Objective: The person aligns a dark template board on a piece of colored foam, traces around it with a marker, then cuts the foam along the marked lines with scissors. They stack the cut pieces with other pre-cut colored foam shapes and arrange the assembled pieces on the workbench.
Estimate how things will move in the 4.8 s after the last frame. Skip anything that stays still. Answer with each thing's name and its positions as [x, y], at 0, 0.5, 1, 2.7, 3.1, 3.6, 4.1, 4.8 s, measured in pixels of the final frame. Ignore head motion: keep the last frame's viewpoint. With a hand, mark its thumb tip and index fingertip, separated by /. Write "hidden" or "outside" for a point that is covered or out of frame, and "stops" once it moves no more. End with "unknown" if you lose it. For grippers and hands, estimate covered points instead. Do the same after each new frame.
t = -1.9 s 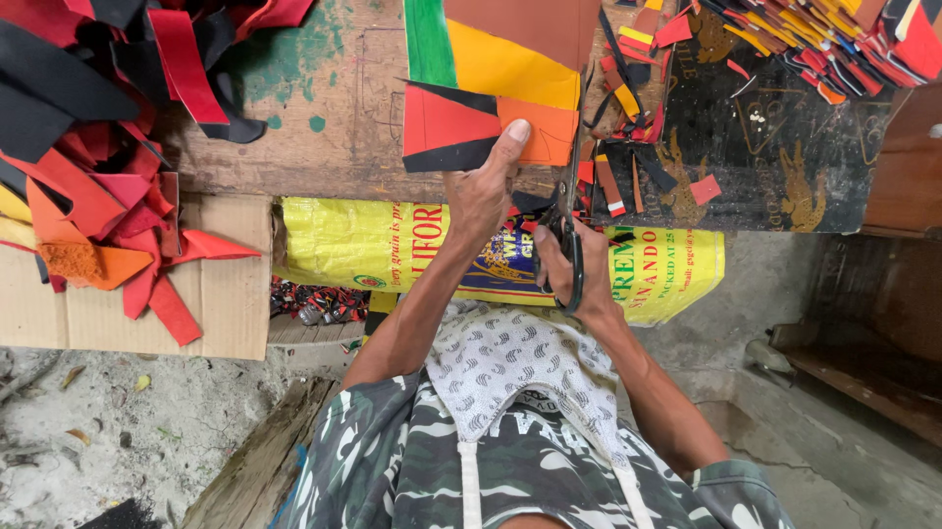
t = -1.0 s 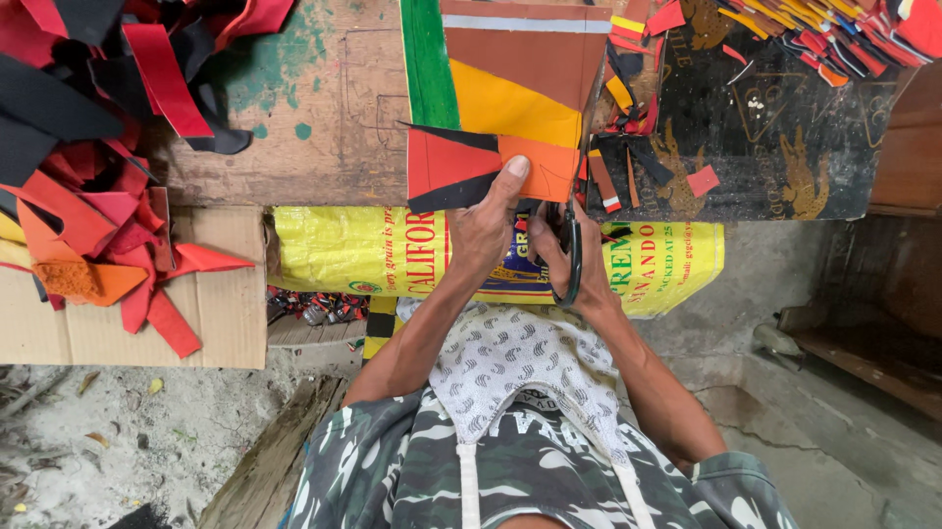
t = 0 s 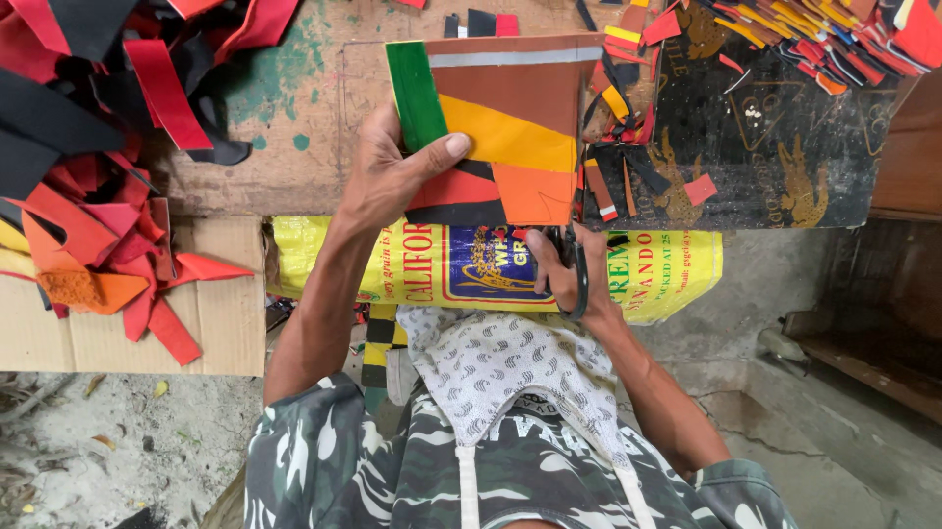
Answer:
black-handled scissors: [574, 223] [579, 217] [585, 217] [732, 183] [728, 178] [567, 203] [548, 209] [663, 151]
multicolored patchwork foam panel: [496, 132] [507, 156] [519, 168] hidden outside outside hidden hidden
narrow black foam strip: [452, 25] [452, 25] [452, 25] [452, 25] [452, 25] [452, 25] [479, 53] [548, 109]
left hand: [454, 146]/[451, 102] [474, 164]/[475, 136] [486, 173]/[491, 148] unknown
right hand: [533, 232]/[533, 243] [543, 231]/[542, 232] [555, 243]/[550, 237] [681, 193]/[664, 204] [676, 194]/[661, 207] [561, 248]/[573, 264] [537, 251]/[552, 268] [621, 174]/[598, 188]

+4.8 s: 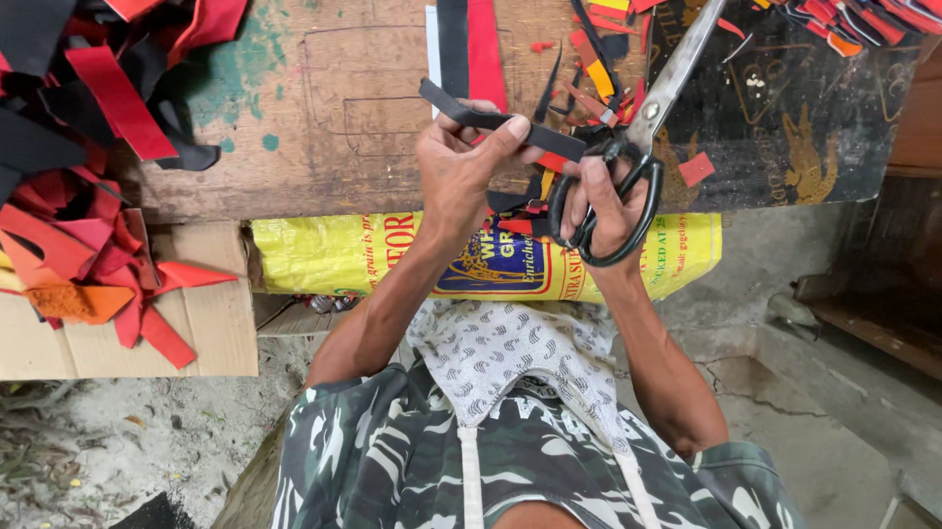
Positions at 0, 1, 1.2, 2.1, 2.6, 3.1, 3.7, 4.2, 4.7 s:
black-handled scissors: [637, 140] [580, 194] [580, 189] [591, 196] [531, 217] [529, 217] [530, 220] [562, 215] [572, 193]
narrow black foam strip: [493, 122] [506, 115] [505, 115] [384, 60] [341, 17] [358, 57] stops
narrow white foam strip: [433, 59] [433, 59] [433, 59] [433, 59] [433, 59] [435, 52] [416, 21] [412, 35] [406, 61]
red and black foam piece: [469, 51] [469, 51] [469, 51] [469, 51] [469, 51] [469, 51] [469, 51] [426, 42] [505, 67]
left hand: [515, 123]/[503, 113] [562, 113]/[536, 103] [561, 117]/[534, 109] [435, 67]/[426, 49] [416, 75]/[370, 29] [453, 88]/[422, 78] [468, 85]/[434, 58] [460, 55]/[433, 36] [522, 81]/[517, 61]
right hand: [593, 166]/[573, 179] [545, 242]/[549, 244] [544, 238]/[546, 244] [558, 228]/[561, 256] [520, 257]/[544, 278] [518, 257]/[544, 278] [518, 257]/[541, 279] [523, 261]/[537, 266] [526, 249]/[545, 229]

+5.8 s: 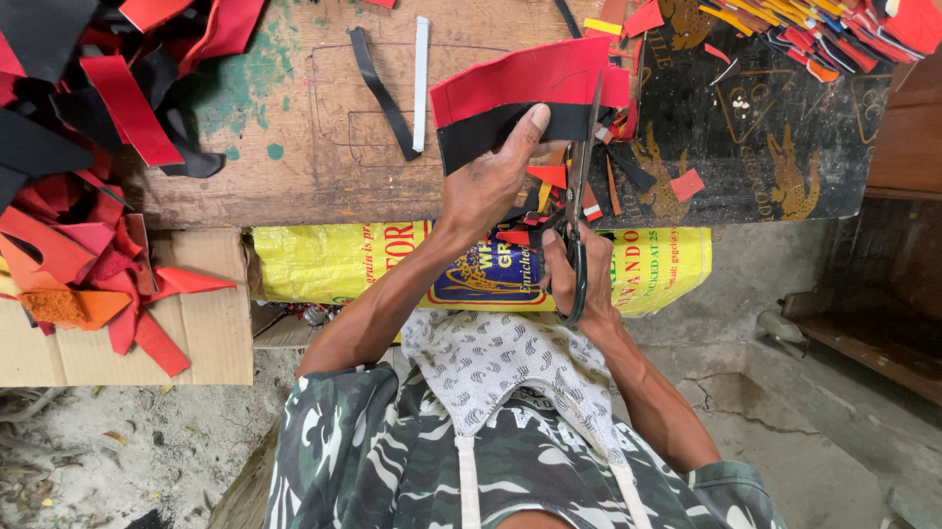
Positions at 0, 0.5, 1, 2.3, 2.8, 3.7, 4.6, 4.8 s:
black-handled scissors: [575, 198] [579, 198] [594, 167] [608, 111] stops
narrow black foam strip: [383, 96] [383, 96] [383, 96] [377, 78] [419, 55] [526, 37] outside outside
narrow white foam strip: [421, 84] [421, 84] [421, 84] [421, 84] [455, 54] outside outside outside
red and black foam piece: [518, 103] [527, 115] [510, 118] [552, 130] [610, 109] outside outside outside
left hand: [544, 117]/[554, 110] [549, 133]/[559, 138] [536, 141]/[527, 115] [384, 77]/[350, 46] [434, 65]/[406, 60] outside outside outside
right hand: [549, 234]/[549, 250] [546, 229]/[548, 244] [565, 206]/[587, 230] [559, 152]/[570, 135] [598, 143]/[609, 125] outside outside outside

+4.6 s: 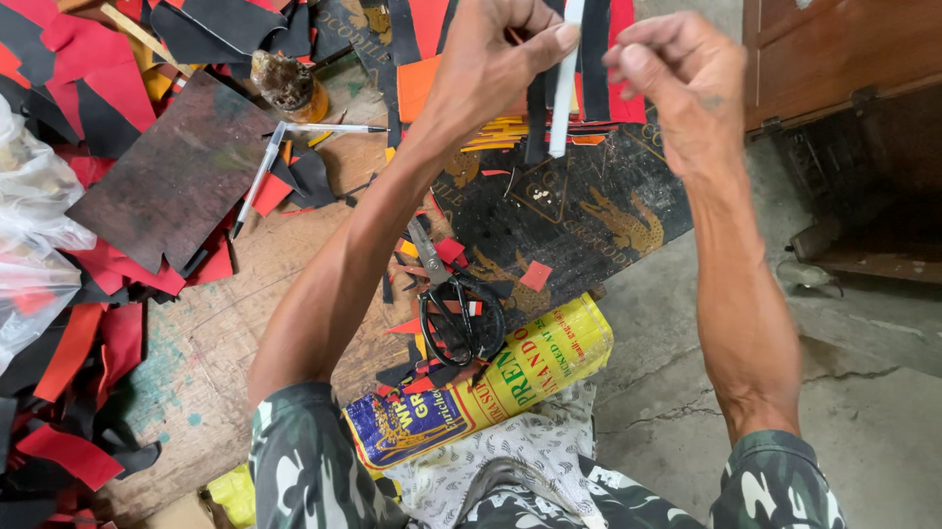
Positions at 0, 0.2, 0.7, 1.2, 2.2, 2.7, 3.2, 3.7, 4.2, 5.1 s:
narrow black foam strip: [537, 103] [561, 91] [557, 66] [554, 67] [549, 80] [548, 88] [547, 58] [550, 66] stops
narrow white foam strip: [567, 76] [591, 71] [598, 49] [571, 53] [564, 55] [563, 59] stops
red and black foam piece: [606, 81] [606, 81] [606, 81] [606, 81] [606, 81] [606, 81] [606, 81] [606, 81] [604, 68] [595, 66]
left hand: [574, 30]/[559, 51] [597, 12]/[562, 35] [570, 19]/[551, 25] [541, 39]/[532, 32] [541, 58]/[534, 35] [561, 74]/[538, 36] [549, 88]/[541, 40] [558, 82]/[557, 39] [558, 96]/[550, 50] [553, 97]/[560, 30]
right hand: [628, 54]/[633, 38] [597, 75]/[611, 43] [602, 47]/[612, 24] [580, 53]/[592, 29] [574, 51]/[580, 33] [578, 63]/[575, 39] [563, 110]/[562, 54] [620, 51]/[637, 18] [612, 68]/[642, 24] [609, 47]/[617, 23]

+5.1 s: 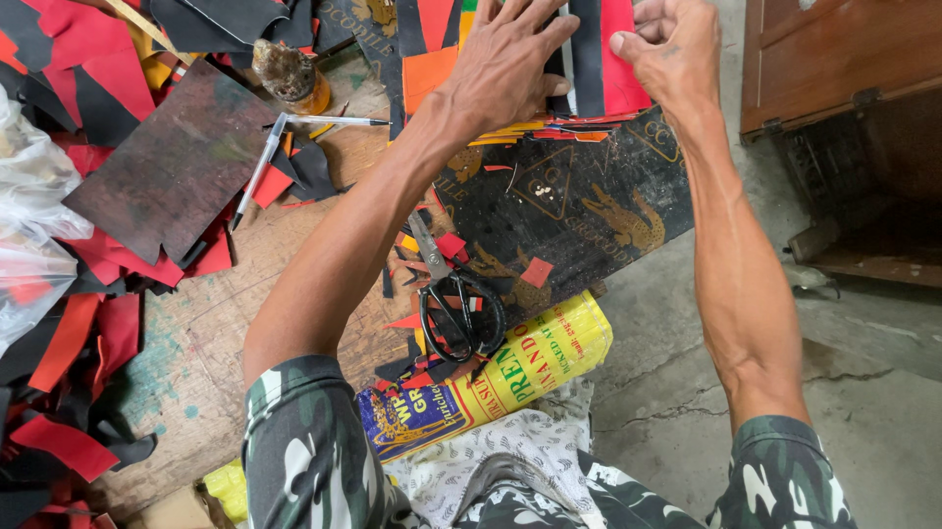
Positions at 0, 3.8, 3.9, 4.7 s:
narrow black foam strip: [556, 68] [556, 68] [548, 64] [550, 90]
left hand: [559, 92]/[568, 23] [539, 101]/[551, 2] [539, 101]/[550, 25] [545, 138]/[550, 77]
right hand: [617, 41]/[626, 17] [555, 123]/[571, 69] [561, 113]/[569, 82] [575, 110]/[571, 91]

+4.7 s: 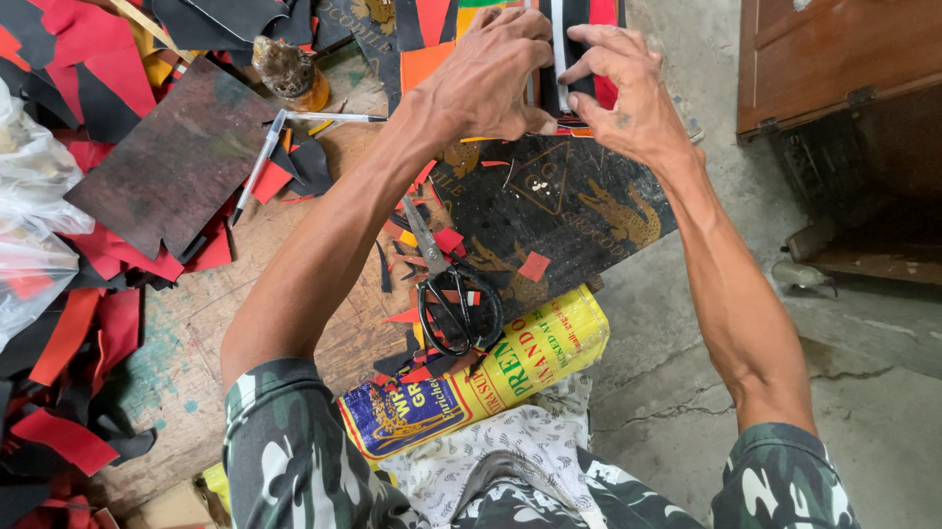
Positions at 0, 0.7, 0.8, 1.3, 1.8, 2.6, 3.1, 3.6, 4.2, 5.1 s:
narrow black foam strip: [548, 81] [549, 81] [548, 84] [544, 55] [544, 40] [544, 40] [545, 64] [544, 67] [548, 64] [546, 71]
red and black foam piece: [592, 44] [594, 44] [593, 44] [589, 27] [588, 20] [588, 19] [587, 23] [587, 23] [590, 36] [591, 60]
left hand: [542, 132]/[547, 71] [540, 115]/[545, 71] [539, 118]/[543, 75] [539, 105]/[531, 70] [452, 59]/outside [438, 37]/outside [539, 86]/[543, 52] [537, 92]/[540, 49] [540, 91]/[545, 46] [533, 97]/[551, 59]
right hand: [572, 104]/[568, 85] [570, 105]/[563, 75] [570, 105]/[561, 76] [562, 111]/[556, 71] [559, 100]/[552, 45] [550, 99]/[548, 51] [567, 110]/[558, 60] [569, 113]/[556, 59] [570, 109]/[561, 60] [563, 126]/[575, 55]

